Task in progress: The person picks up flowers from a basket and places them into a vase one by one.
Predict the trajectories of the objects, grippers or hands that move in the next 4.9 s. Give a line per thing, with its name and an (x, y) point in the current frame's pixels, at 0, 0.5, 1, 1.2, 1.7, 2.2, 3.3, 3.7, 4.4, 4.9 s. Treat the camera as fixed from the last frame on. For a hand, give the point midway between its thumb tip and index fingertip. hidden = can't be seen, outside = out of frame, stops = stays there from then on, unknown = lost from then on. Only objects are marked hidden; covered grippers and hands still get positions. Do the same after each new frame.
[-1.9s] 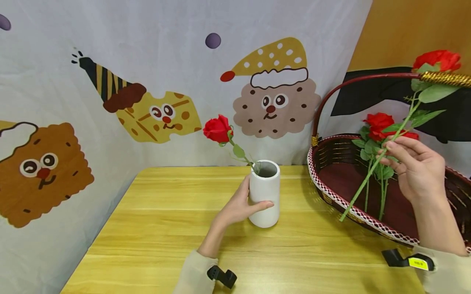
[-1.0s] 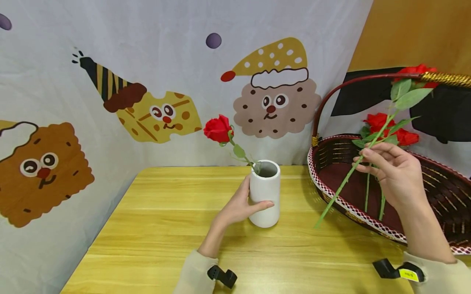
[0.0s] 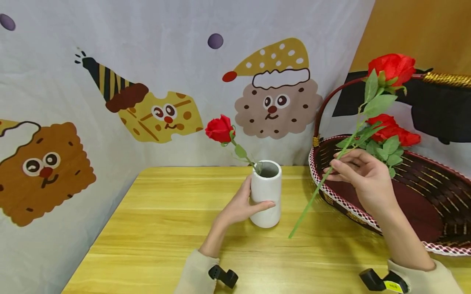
long-stemmed red rose: (357, 131) (368, 118) (373, 107) (376, 101) (379, 91) (389, 84) (352, 85) (329, 93) (304, 104) (295, 108)
right hand: (340, 164) (344, 148) (346, 133) (347, 127) (352, 115) (357, 106) (327, 116) (310, 124) (291, 136) (285, 137)

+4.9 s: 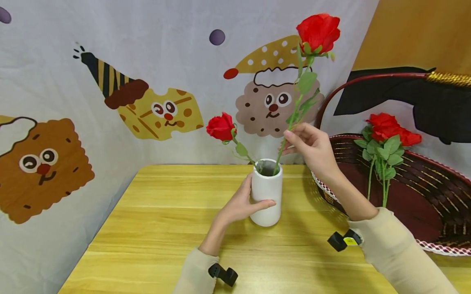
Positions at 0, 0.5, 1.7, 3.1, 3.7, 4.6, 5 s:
long-stemmed red rose: (297, 106) (286, 113) (269, 125) (254, 130) (255, 129) stops
right hand: (288, 136) (280, 142) (269, 151) (263, 156) (263, 155) (267, 157) (272, 156)

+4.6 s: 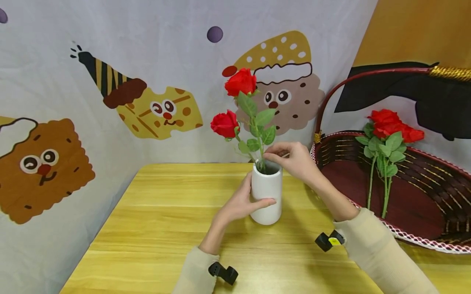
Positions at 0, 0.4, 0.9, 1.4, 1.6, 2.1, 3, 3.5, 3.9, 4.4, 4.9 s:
right hand: (266, 155) (271, 154) (282, 160) (300, 158) (310, 154) (330, 151) (364, 146) (382, 147) (394, 152) (401, 160) (400, 161)

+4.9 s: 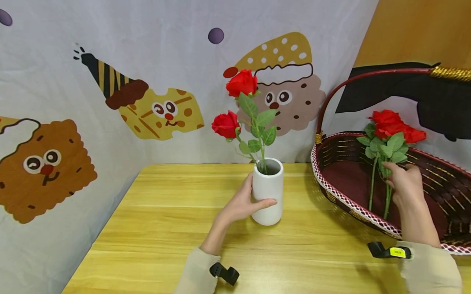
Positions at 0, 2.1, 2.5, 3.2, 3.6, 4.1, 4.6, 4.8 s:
long-stemmed red rose: (378, 149) hidden hidden (389, 143) (407, 137) (418, 133) (413, 131) (412, 131)

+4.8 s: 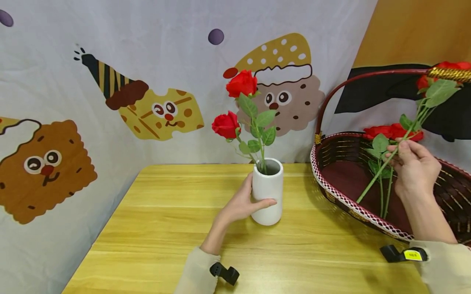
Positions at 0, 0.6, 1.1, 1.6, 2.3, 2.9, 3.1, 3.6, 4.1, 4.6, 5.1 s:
long-stemmed red rose: (409, 131) (398, 134) (386, 138) (372, 143) (349, 142) (345, 126) (346, 119) (351, 103) (349, 97) (347, 89) (349, 81)
right hand: (404, 140) (389, 146) (378, 151) (366, 159) (347, 161) (342, 148) (343, 141) (344, 125) (339, 118) (334, 110) (331, 102)

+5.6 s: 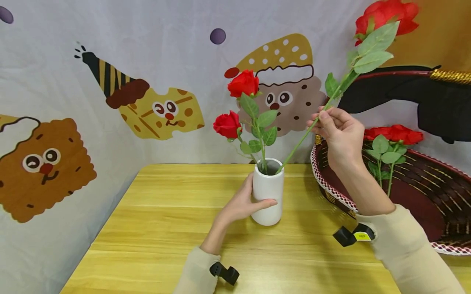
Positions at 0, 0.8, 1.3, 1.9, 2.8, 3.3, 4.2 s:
long-stemmed red rose: (339, 89) (321, 101) (308, 108) (304, 110) (293, 120) (284, 127) (279, 133)
right hand: (321, 112) (306, 123) (296, 131) (293, 133) (288, 143) (284, 152) (281, 159)

